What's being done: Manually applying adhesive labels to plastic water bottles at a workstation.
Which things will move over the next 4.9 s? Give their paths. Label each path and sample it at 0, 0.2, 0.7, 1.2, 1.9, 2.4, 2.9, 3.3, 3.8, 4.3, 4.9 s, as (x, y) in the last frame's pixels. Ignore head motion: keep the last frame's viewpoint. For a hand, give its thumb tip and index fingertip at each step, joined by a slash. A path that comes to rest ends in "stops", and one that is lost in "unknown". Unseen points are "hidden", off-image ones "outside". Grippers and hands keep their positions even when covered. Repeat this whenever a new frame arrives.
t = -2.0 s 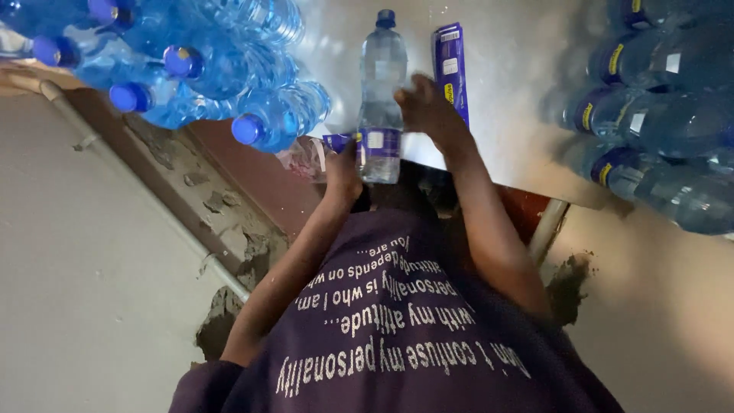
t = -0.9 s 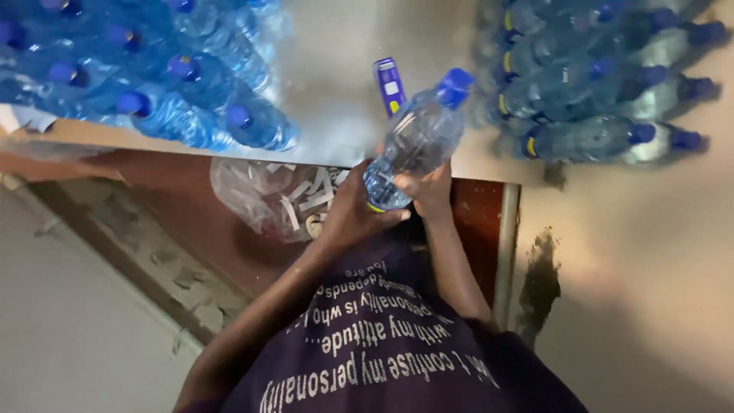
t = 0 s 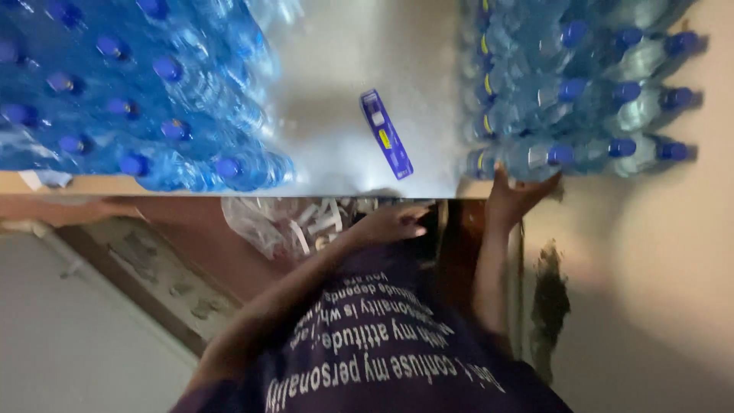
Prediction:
stack of purple labels: (387, 134) (387, 134) (381, 135) (365, 144) stops
purple label with yellow logo: hidden hidden hidden (406, 130) (340, 212) (346, 237) (343, 246) (333, 255) (330, 239) (326, 231) (341, 208)
left hand: (426, 230)/(427, 208) (367, 225)/(366, 214) (354, 220)/(356, 211) (332, 209)/(332, 198) (322, 177)/(333, 177) (333, 206)/(330, 193) (337, 216)/(334, 199) (336, 218)/(339, 221) (332, 210)/(331, 205) (323, 202)/(319, 198) (328, 207)/(329, 199)
right hand: (497, 161)/(562, 166) (504, 156)/(565, 162) (401, 168)/(405, 178) (425, 163)/(425, 156) (388, 206)/(384, 190) (363, 217)/(364, 218) (353, 229)/(354, 230) (343, 243)/(338, 241) (347, 223)/(350, 222) (345, 218)/(344, 218) (351, 205)/(349, 204)

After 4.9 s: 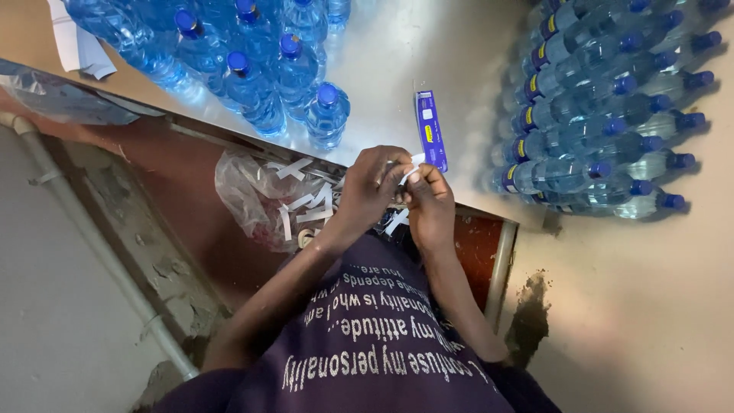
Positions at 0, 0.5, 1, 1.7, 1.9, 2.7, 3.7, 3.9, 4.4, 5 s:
purple label with yellow logo: (408, 174) (403, 189) (417, 184) (422, 192) (421, 198) (418, 198) (429, 202) (411, 159) (409, 193) (302, 139)
left hand: (405, 166)/(408, 159) (403, 176)/(408, 167) (414, 188)/(416, 174) (425, 196)/(428, 190) (421, 193)/(426, 192) (410, 194)/(412, 196) (440, 221)/(437, 181) (437, 189)/(439, 177) (430, 198)/(436, 184) (275, 129)/(258, 121)
right hand: (412, 177)/(408, 176) (409, 185)/(409, 188) (413, 192)/(412, 194) (417, 197)/(420, 202) (419, 199)/(421, 204) (421, 199)/(425, 195) (452, 198)/(450, 192) (452, 203)/(456, 175) (445, 191)/(442, 184) (414, 195)/(411, 207)

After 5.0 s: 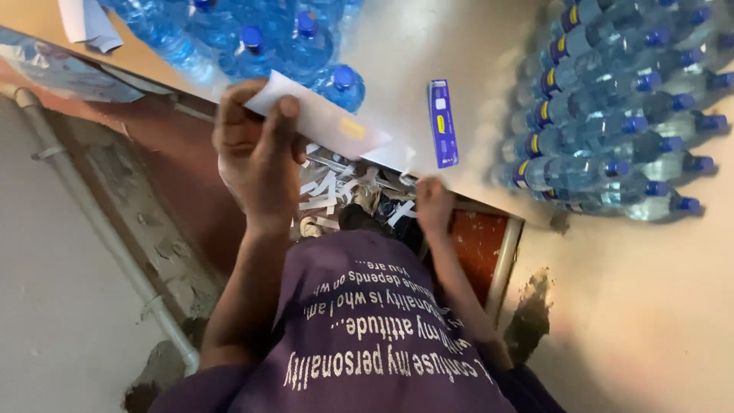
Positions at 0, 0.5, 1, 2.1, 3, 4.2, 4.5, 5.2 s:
clear water bottle with blue cap: hidden hidden hidden (398, 108) (425, 110) (397, 119) (392, 119) (410, 118)
purple label with yellow logo: (321, 117) (442, 83) (533, 114) (419, 143) (411, 145) (390, 148) (387, 146) (390, 153)
left hand: (294, 104)/(276, 95) (468, 162)/(475, 133) (465, 6)/outside (414, 116)/(383, 111) (395, 134)/(389, 144) (377, 148)/(373, 152) (367, 171)/(364, 166) (389, 139)/(375, 144)
right hand: (423, 184)/(419, 197) (467, 156)/(467, 146) (567, 150)/(568, 154) (461, 150)/(461, 149) (439, 158)/(435, 160) (415, 141)/(402, 146) (411, 121)/(395, 131) (402, 119)/(400, 122)

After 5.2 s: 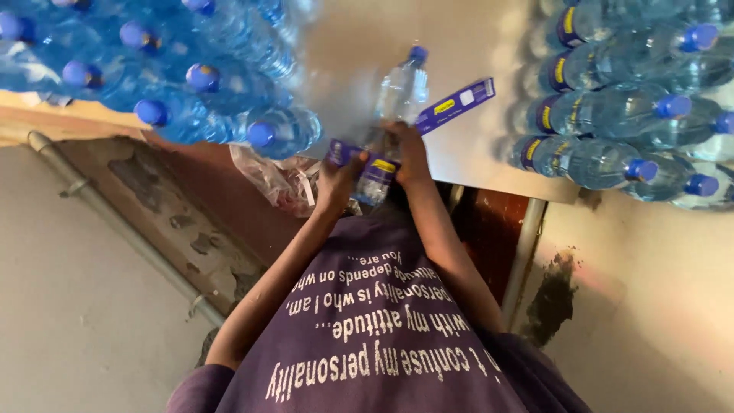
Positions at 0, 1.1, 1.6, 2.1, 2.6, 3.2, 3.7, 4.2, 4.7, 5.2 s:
clear water bottle with blue cap: (392, 120) (495, 102) outside hidden hidden hidden outside stops
stack of purple labels: (453, 106) (453, 106) (453, 106) (453, 106) (446, 95) (442, 110) (435, 133) stops
purple label with yellow logo: (374, 165) hidden hidden hidden hidden hidden outside stops
purple label with yellow logo: hidden hidden hidden hidden hidden (444, 87) (449, 94) (464, 127) (412, 189) (398, 198)
left hand: (370, 151)/(359, 153) (477, 131)/(469, 69) outside outside (421, 129)/(414, 118) (394, 137)/(386, 114) (351, 174)/(346, 154) (452, 131)/(460, 117) (426, 167)/(422, 134) (416, 190)/(398, 171)
right hand: (386, 120)/(387, 119) (465, 127)/(521, 85) (474, 135)/(484, 150) (473, 100)/(481, 104) (496, 87)/(490, 90) (489, 88)/(505, 87) (505, 83)/(503, 81) (481, 133)/(465, 137) (441, 170)/(438, 170) (410, 196)/(409, 199)

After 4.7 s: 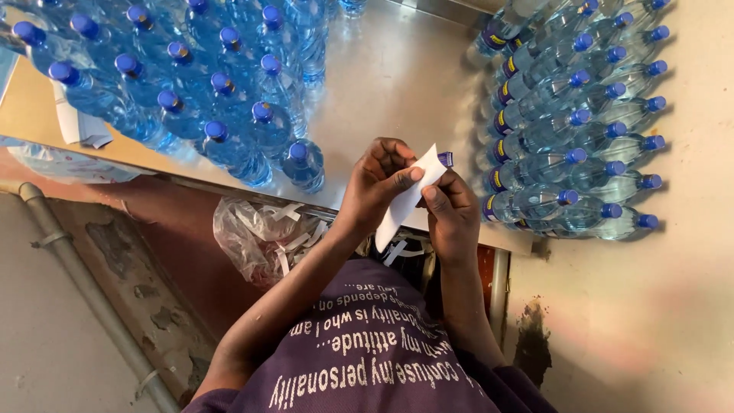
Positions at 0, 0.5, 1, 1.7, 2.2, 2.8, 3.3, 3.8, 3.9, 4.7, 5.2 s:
purple label with yellow logo: (408, 197) (400, 198) (406, 190) (406, 199) (436, 206) (408, 240) (370, 223) (247, 194) (248, 187) (470, 138) (451, 137)
left hand: (421, 172)/(415, 155) (413, 192)/(398, 182) (409, 195)/(394, 180) (417, 204)/(413, 187) (337, 211)/(329, 212) (409, 245)/(405, 204) (401, 218)/(397, 204) (192, 164)/(190, 166) (201, 172)/(196, 176) (328, 98)/(304, 72) (376, 122)/(369, 101)
right hand: (428, 184)/(425, 187) (411, 189)/(409, 198) (413, 193)/(409, 206) (417, 196)/(417, 203) (490, 217)/(497, 210) (433, 234)/(439, 232) (407, 228)/(409, 221) (374, 249)/(376, 245) (364, 266)/(372, 249) (490, 182)/(498, 180) (494, 164)/(494, 162)

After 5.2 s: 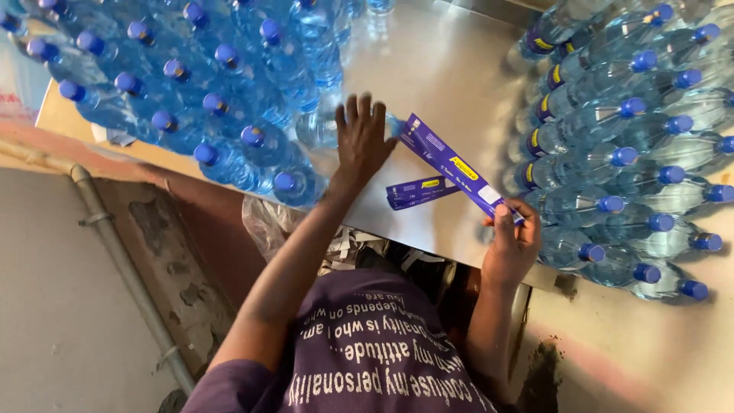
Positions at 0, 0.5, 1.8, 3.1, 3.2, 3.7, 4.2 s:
clear water bottle with blue cap: (342, 128) (373, 117) (401, 140) (374, 152) (377, 155) (416, 155) (473, 148)
purple label with yellow logo: (459, 168) (470, 179) (391, 174) (370, 180) (371, 185) (399, 184) (418, 199)
left hand: (388, 134)/(380, 114) (359, 124)/(352, 112) (378, 165)/(376, 165) (354, 188)/(366, 188) (357, 182)/(363, 186) (386, 166)/(377, 164) (429, 221)/(408, 161)
right hand: (504, 205)/(506, 200) (515, 209)/(512, 208) (429, 162)/(422, 173) (380, 192)/(388, 169) (392, 198)/(391, 178) (421, 137)/(411, 137) (454, 157)/(463, 137)

